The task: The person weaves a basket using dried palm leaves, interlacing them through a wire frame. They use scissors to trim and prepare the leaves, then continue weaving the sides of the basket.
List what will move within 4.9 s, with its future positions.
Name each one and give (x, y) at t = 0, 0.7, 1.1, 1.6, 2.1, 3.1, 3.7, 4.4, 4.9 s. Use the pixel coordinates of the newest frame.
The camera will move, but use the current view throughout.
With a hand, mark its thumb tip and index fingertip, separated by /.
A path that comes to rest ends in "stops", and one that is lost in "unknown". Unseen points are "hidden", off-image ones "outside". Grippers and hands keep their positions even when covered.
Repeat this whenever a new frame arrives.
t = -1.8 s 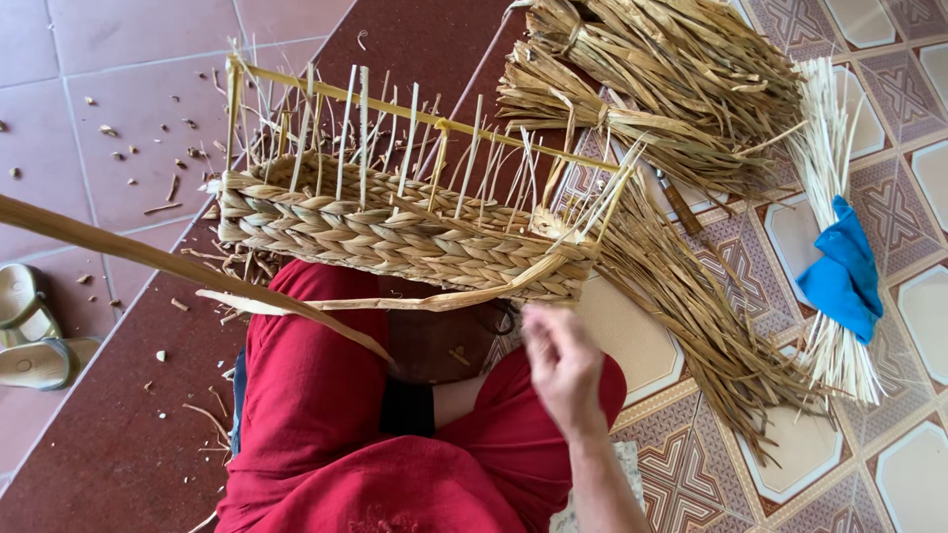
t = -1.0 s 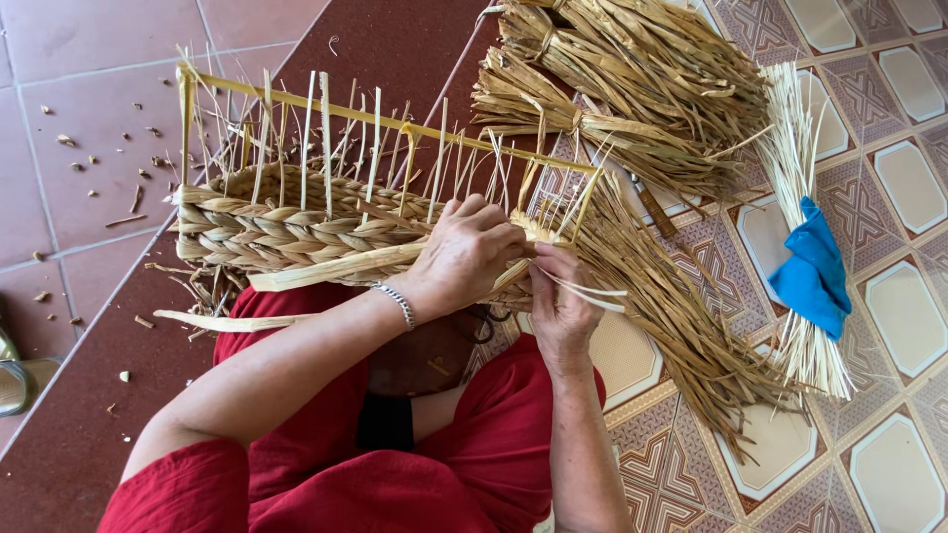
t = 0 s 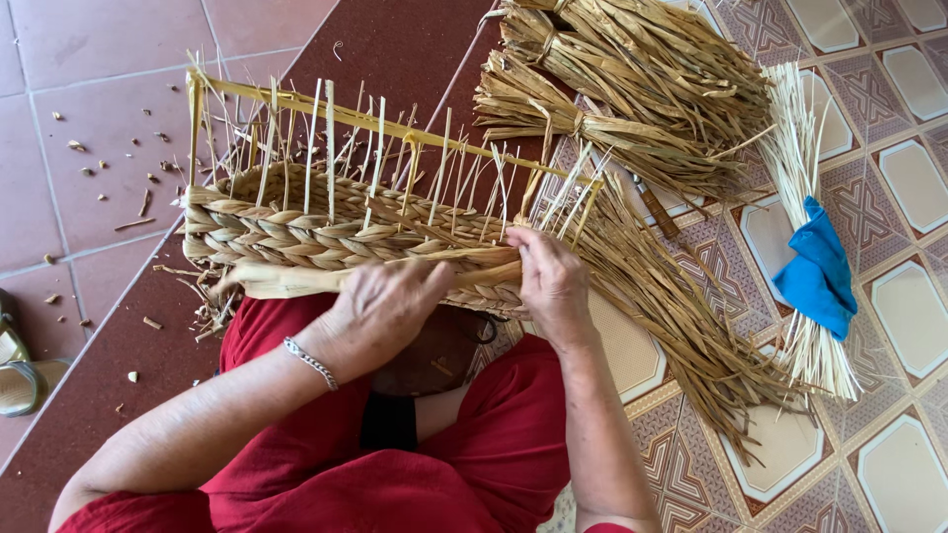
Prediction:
long dried palm leaf strip: (363, 277) (321, 136) (321, 158) (272, 193) hidden hidden hidden hidden hidden
left hand: (427, 289)/(432, 276) (503, 234)/(487, 231) (493, 244)/(499, 249) (435, 250)/(428, 226) (417, 271)/(426, 231) (413, 295)/(395, 290) (453, 245)/(462, 229) (478, 289)/(490, 260) (388, 260)/(403, 246)
right hand: (519, 245)/(510, 237) (525, 253)/(522, 244) (526, 243)/(523, 236) (502, 248)/(512, 246) (516, 231)/(529, 225) (504, 233)/(501, 233) (505, 248)/(500, 234) (488, 250)/(489, 244) (488, 228)/(493, 247)

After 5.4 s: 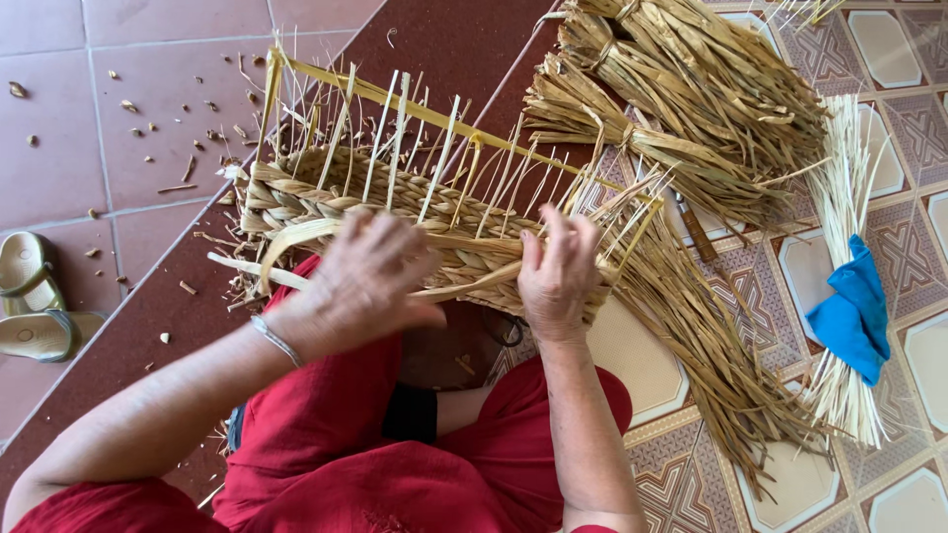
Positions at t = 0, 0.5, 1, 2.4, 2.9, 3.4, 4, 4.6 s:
woven basket on yellow wire frame: (432, 219) (439, 218) (435, 219) (440, 221) (450, 213) (450, 215) (458, 228) (459, 218)
left hand: (444, 314)/(440, 253) (455, 221)/(463, 218) (501, 207)/(504, 217) (303, 209)/(272, 201) (316, 194)/(276, 196) (301, 209)/(284, 202) (267, 207)/(273, 183) (391, 228)/(418, 219)
right hand: (522, 229)/(539, 217) (517, 254)/(516, 239) (531, 242)/(529, 232) (639, 288)/(645, 279) (644, 239)/(622, 237) (578, 235)/(587, 229) (533, 211)/(544, 209) (523, 236)/(512, 221)

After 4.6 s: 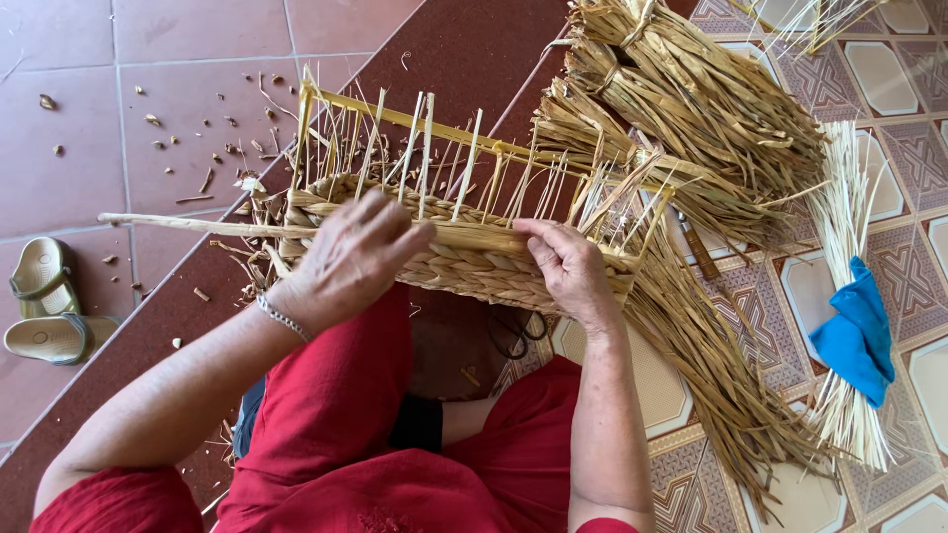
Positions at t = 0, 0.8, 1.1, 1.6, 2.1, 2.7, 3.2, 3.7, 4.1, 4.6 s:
left hand: (401, 235)/(428, 227) (511, 194)/(512, 194) (518, 273)/(520, 260) (400, 256)/(420, 249) (284, 231)/(265, 172) (441, 226)/(447, 219) (478, 211)/(495, 202) (474, 208)/(468, 207) (433, 224)/(446, 201) (447, 201)/(448, 206)
right hand: (529, 246)/(518, 231) (534, 230)/(533, 221) (512, 231)/(512, 231) (512, 224)/(513, 237) (514, 223)/(537, 205) (491, 228)/(498, 219) (478, 223)/(492, 217) (471, 232)/(482, 233) (495, 223)/(497, 219) (489, 217)/(501, 214)

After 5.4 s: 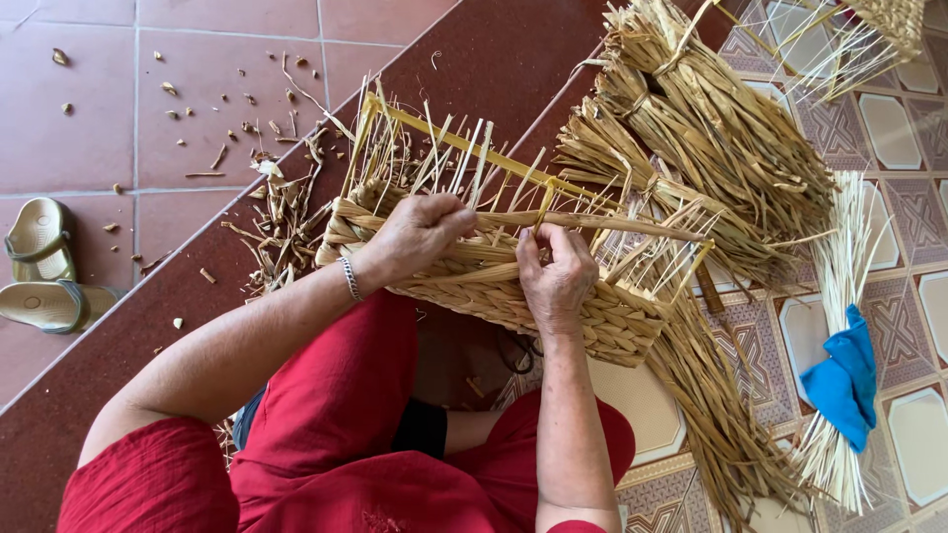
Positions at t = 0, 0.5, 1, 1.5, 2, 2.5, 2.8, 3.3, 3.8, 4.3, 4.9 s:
woven basket on yellow wire frame: (501, 255) (509, 252) (520, 242) (520, 247) (502, 246) (513, 246) (505, 242) (503, 243) (518, 234) (553, 248) (560, 261)
left hand: (471, 217)/(471, 230) (439, 187)/(450, 193) (344, 140)/(351, 152) (393, 284)/(392, 251) (465, 239)/(481, 227) (480, 211)/(491, 223) (457, 243)/(467, 196) (392, 217)/(371, 174) (389, 204)/(369, 199) (431, 227)/(403, 222) (439, 259)/(432, 231)
right hand: (527, 228)/(534, 235) (524, 229)/(533, 231) (530, 229)/(539, 232) (516, 234)/(515, 222) (510, 246)/(506, 238) (512, 233)/(512, 221) (490, 250)/(488, 243) (518, 248)/(526, 232) (660, 313)/(657, 300) (553, 243)/(562, 229) (546, 233)/(551, 227)

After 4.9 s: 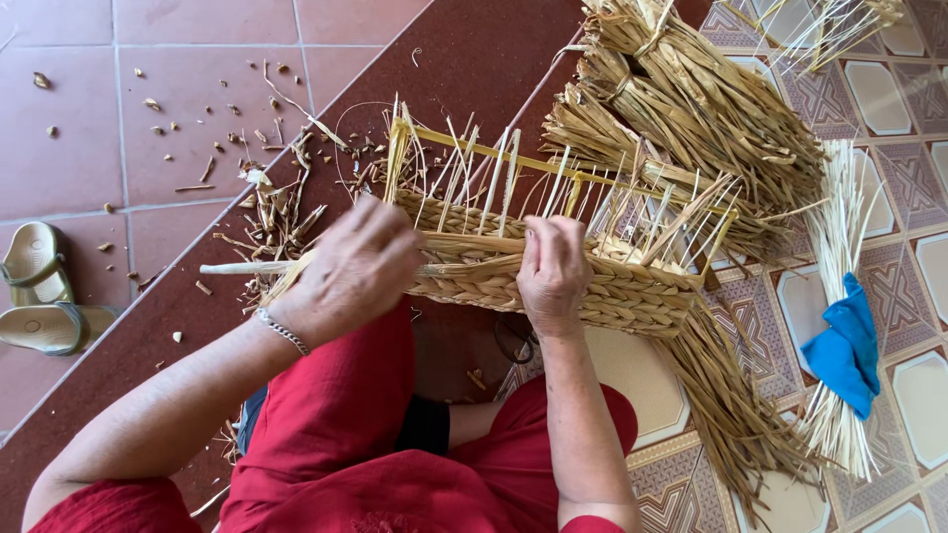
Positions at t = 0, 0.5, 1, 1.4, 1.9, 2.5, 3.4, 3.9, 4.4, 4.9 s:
left hand: (424, 263)/(415, 236) (442, 215)/(456, 201) (500, 178)/(493, 181) (483, 277)/(486, 254) (420, 275)/(428, 256) (409, 276)/(416, 261) (454, 195)/(468, 204) (412, 230)/(414, 217) (381, 289)/(412, 228) (409, 207)/(420, 189)
right hand: (529, 228)/(534, 222) (508, 239)/(509, 228) (517, 238)/(523, 229) (501, 244)/(494, 237) (511, 223)/(516, 229) (491, 223)/(486, 219) (496, 229)/(496, 223) (475, 227)/(486, 236) (473, 221)/(501, 209) (463, 243)/(462, 228)

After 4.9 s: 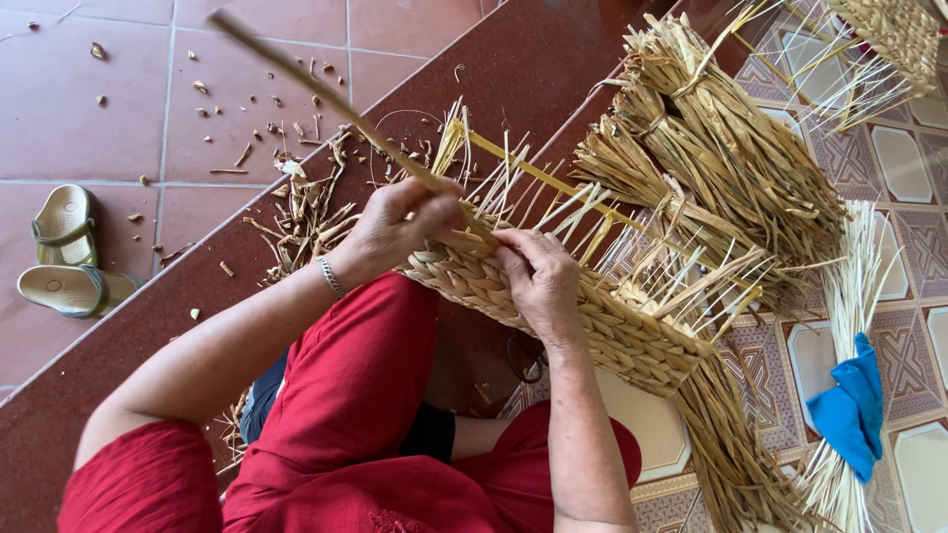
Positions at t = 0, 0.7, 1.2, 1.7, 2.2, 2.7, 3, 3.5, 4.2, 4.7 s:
woven basket on yellow wire frame: (570, 278) (571, 275) (563, 275) (568, 254) (582, 264) (577, 266) (581, 265) (581, 264) (576, 276) (570, 268)
left hand: (453, 210)/(465, 194) (486, 264)/(492, 240) (427, 221)/(407, 209) (430, 209)/(410, 208) (437, 225)/(420, 221) (430, 235)/(417, 230) (434, 239)/(422, 234) (429, 260)/(417, 259) (341, 206)/(326, 208) (297, 211)/(298, 213)
right hand: (498, 252)/(499, 237) (493, 242)/(492, 234) (565, 265)/(564, 258) (688, 325)/(712, 318) (577, 271)/(582, 264) (553, 260)/(546, 261) (526, 246)/(536, 235) (526, 231)/(531, 244) (544, 244)/(554, 234) (724, 343)/(729, 338)

